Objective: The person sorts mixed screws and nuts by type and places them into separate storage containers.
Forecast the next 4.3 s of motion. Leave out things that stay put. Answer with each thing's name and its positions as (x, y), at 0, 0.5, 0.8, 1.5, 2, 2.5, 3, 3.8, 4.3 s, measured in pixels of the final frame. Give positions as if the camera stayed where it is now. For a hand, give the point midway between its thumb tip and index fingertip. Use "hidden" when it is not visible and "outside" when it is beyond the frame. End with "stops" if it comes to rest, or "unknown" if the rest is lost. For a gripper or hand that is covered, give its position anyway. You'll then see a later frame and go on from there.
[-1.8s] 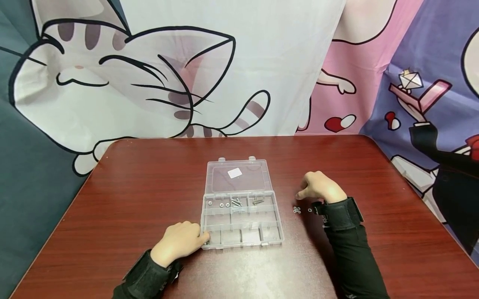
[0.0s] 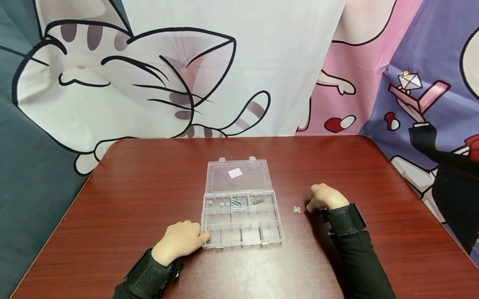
right hand: (308, 209) (304, 199) unknown

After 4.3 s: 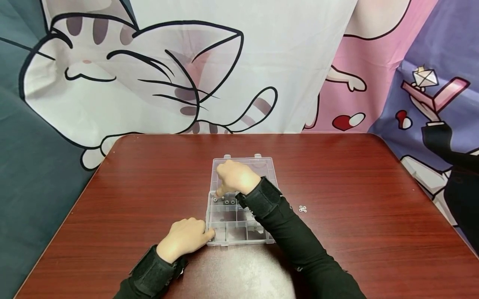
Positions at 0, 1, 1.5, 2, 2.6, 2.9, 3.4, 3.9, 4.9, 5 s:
right hand: (213, 191) (235, 184) (254, 182) (281, 186) (299, 193) (303, 199) (303, 204) (305, 203) (301, 203) (301, 202)

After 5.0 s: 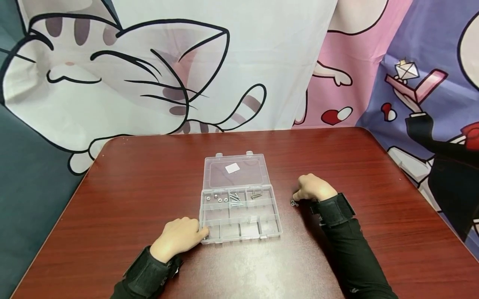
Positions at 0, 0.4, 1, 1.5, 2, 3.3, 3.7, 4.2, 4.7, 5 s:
small silver nut: (295, 199) hidden hidden hidden hidden hidden hidden (210, 222) stops
right hand: (292, 197) (284, 188) (253, 183) (226, 190) (209, 202) (205, 206) (213, 200) (230, 186) (251, 180) (262, 184)

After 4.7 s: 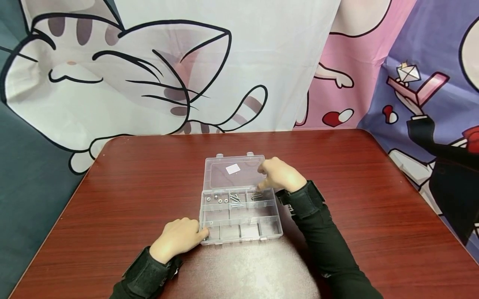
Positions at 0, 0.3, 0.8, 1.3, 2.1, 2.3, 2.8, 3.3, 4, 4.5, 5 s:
right hand: (252, 181) (263, 185) (278, 184) (290, 199) (289, 198) (289, 198) (289, 198) (290, 197) (278, 192) (264, 189) (249, 190)

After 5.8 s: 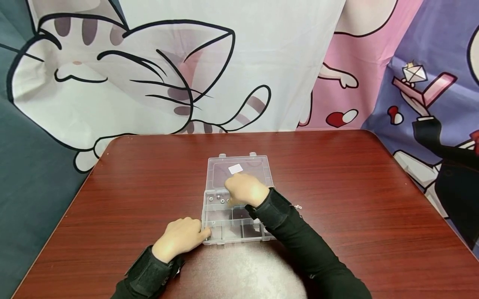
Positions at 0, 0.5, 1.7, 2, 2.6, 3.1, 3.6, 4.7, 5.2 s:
right hand: (226, 201) (212, 208) (220, 205) (229, 197) (248, 191) (264, 190) (282, 192) (298, 205) (297, 206)

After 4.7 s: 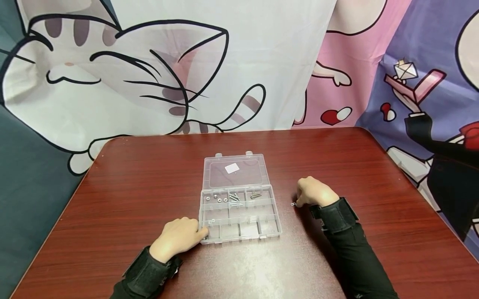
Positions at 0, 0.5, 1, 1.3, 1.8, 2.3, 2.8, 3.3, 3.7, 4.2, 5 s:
right hand: (295, 202) (293, 204) (292, 202) (294, 201) (291, 196) (276, 189) (262, 186) (242, 190) (231, 194) (218, 200) (210, 208)

